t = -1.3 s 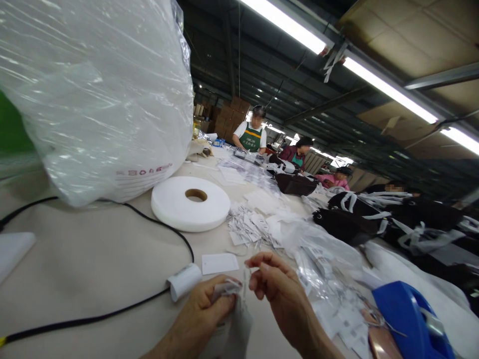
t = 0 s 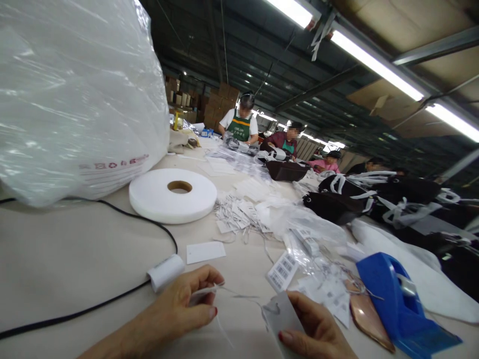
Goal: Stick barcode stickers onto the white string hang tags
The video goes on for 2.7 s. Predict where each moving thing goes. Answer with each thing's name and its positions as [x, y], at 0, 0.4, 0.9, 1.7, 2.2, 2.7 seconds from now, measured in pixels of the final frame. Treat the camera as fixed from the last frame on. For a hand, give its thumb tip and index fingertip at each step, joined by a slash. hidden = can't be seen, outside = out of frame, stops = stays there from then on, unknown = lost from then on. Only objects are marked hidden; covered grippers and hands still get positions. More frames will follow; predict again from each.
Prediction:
white string hang tag: [283, 321] [286, 325] [289, 323] [291, 328] [277, 331] [272, 325]
left hand: [214, 311]/[222, 291] [217, 298]/[224, 286] [216, 295]/[219, 280] [213, 306]/[217, 280] [192, 288]/[208, 280] [188, 302]/[188, 310]
right hand: [289, 336]/[274, 306] [292, 341]/[278, 308] [294, 339]/[280, 307] [297, 342]/[280, 317] unknown

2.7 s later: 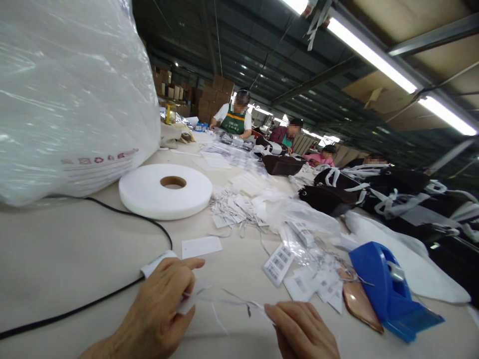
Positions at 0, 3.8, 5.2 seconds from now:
white string hang tag: [268, 315] [212, 326] [215, 333]
left hand: [183, 298]/[183, 305] outside/[228, 346] outside/[218, 354]

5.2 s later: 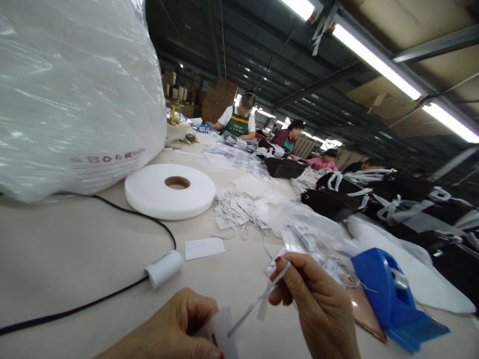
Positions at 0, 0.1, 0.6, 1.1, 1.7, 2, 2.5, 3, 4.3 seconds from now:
white string hang tag: [221, 335] [220, 334] [222, 332] [221, 323] [203, 316] [204, 320] [221, 314] [216, 310] [234, 312]
left hand: outside/[222, 357] outside/[221, 357] [226, 356]/[230, 286] outside/[234, 283] outside/[232, 265] [233, 352]/[239, 296] [230, 352]/[241, 321] [221, 338]/[232, 310] outside
right hand: [282, 261]/[275, 271] [281, 261]/[274, 270] [280, 258]/[274, 265] [274, 263]/[269, 265] [234, 254]/[227, 260] [234, 239]/[231, 247] [259, 223]/[258, 233] [253, 251]/[256, 251] [241, 277]/[242, 287]

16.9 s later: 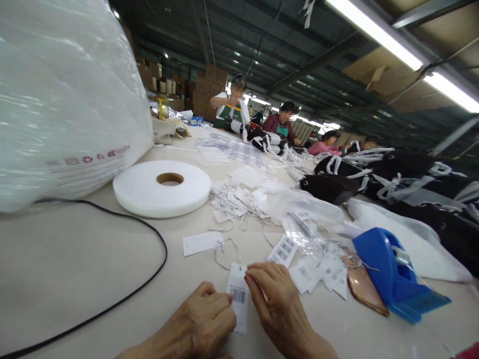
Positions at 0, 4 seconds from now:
white string hang tag: [238, 297] [260, 197]
right hand: [249, 278]/[241, 280] [258, 171]/[258, 177]

